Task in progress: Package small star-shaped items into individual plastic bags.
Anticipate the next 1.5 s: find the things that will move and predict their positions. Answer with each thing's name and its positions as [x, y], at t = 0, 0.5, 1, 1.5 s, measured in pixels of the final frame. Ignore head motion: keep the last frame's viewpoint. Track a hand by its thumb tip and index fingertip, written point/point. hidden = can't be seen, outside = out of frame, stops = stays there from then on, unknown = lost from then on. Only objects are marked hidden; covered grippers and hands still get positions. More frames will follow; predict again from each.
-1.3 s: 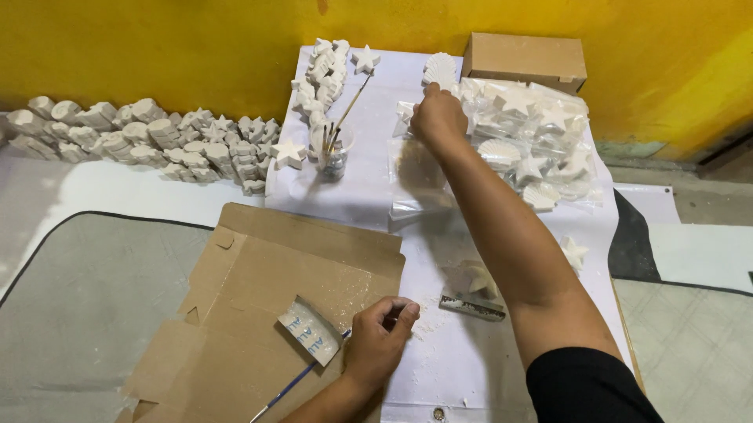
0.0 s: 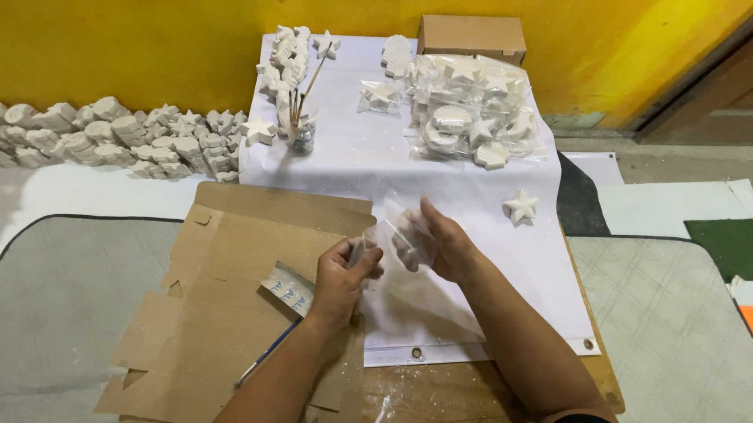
clear empty plastic bag: [398, 235] [397, 243] [379, 263] [364, 256]
left hand: [384, 251]/[376, 249] [384, 257]/[375, 254] [381, 243]/[385, 243] [380, 247]/[367, 232]
right hand: [422, 199]/[396, 229] [435, 192]/[433, 195] [397, 217]/[398, 242] [390, 241]/[400, 240]

